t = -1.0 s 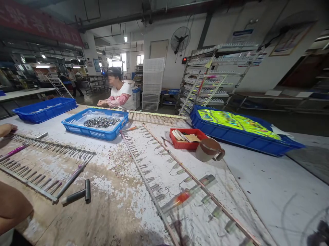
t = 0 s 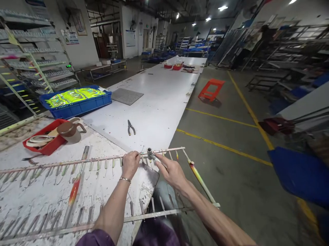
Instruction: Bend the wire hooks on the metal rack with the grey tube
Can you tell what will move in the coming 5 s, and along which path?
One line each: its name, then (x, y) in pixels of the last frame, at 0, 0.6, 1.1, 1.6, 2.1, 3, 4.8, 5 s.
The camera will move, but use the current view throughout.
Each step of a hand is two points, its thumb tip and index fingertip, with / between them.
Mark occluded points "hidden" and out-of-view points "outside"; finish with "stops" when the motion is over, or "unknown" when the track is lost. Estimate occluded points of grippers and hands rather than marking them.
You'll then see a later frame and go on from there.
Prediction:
grey T-shaped tube tool: (151, 155) (143, 150) (146, 143) (143, 152) (147, 143) hidden (146, 148) (148, 143)
right hand: (157, 162)/(153, 155) (148, 154)/(145, 147) (149, 152)/(146, 144) (149, 155)/(145, 149) (150, 152)/(147, 145) unknown

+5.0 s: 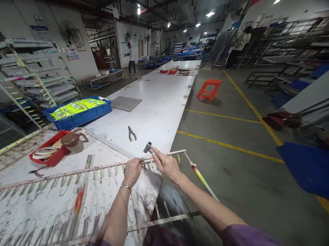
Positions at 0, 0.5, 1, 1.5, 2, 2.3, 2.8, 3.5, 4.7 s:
grey T-shaped tube tool: (149, 148) (150, 150) (149, 152) (151, 149) (148, 156) (146, 158) (155, 146) (154, 147) (152, 157)
right hand: (153, 158)/(151, 150) (155, 158)/(152, 151) (154, 158)/(151, 152) (155, 159)/(151, 151) (153, 160)/(150, 154) (152, 162)/(149, 156) (159, 156)/(156, 149) (157, 157)/(154, 150) (157, 161)/(153, 154)

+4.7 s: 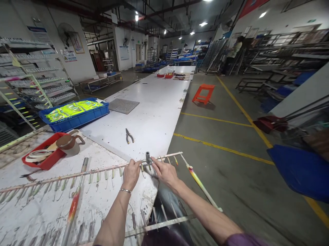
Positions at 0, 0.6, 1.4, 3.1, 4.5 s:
grey T-shaped tube tool: (149, 159) (149, 156) (149, 157) (167, 163) hidden
left hand: (137, 166)/(140, 162) (137, 166)/(141, 162) (137, 166)/(141, 162) (143, 162)/(145, 162) (144, 162)/(145, 164)
right hand: (154, 162)/(151, 156) (155, 162)/(152, 156) (155, 162)/(150, 157) (173, 170)/(168, 164) unknown

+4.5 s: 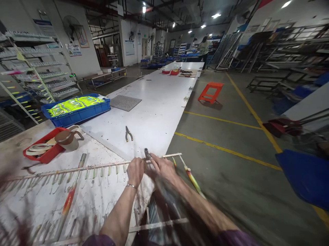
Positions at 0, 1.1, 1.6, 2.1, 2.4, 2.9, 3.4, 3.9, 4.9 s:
grey T-shaped tube tool: hidden (149, 154) (151, 149) (150, 154) (150, 155) (153, 148) (148, 159) (154, 147) (155, 149)

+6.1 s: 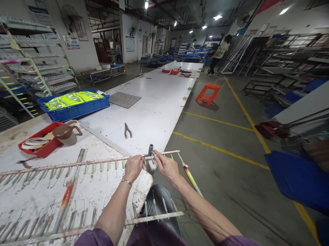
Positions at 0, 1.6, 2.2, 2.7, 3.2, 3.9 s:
grey T-shaped tube tool: (151, 150) (174, 171) (168, 158) (164, 147) (151, 153) (155, 150)
left hand: (141, 159)/(141, 162) (133, 151)/(135, 152) (146, 160)/(148, 161) (147, 155)/(148, 158) stops
right hand: (156, 156)/(154, 151) (179, 177)/(173, 171) unknown

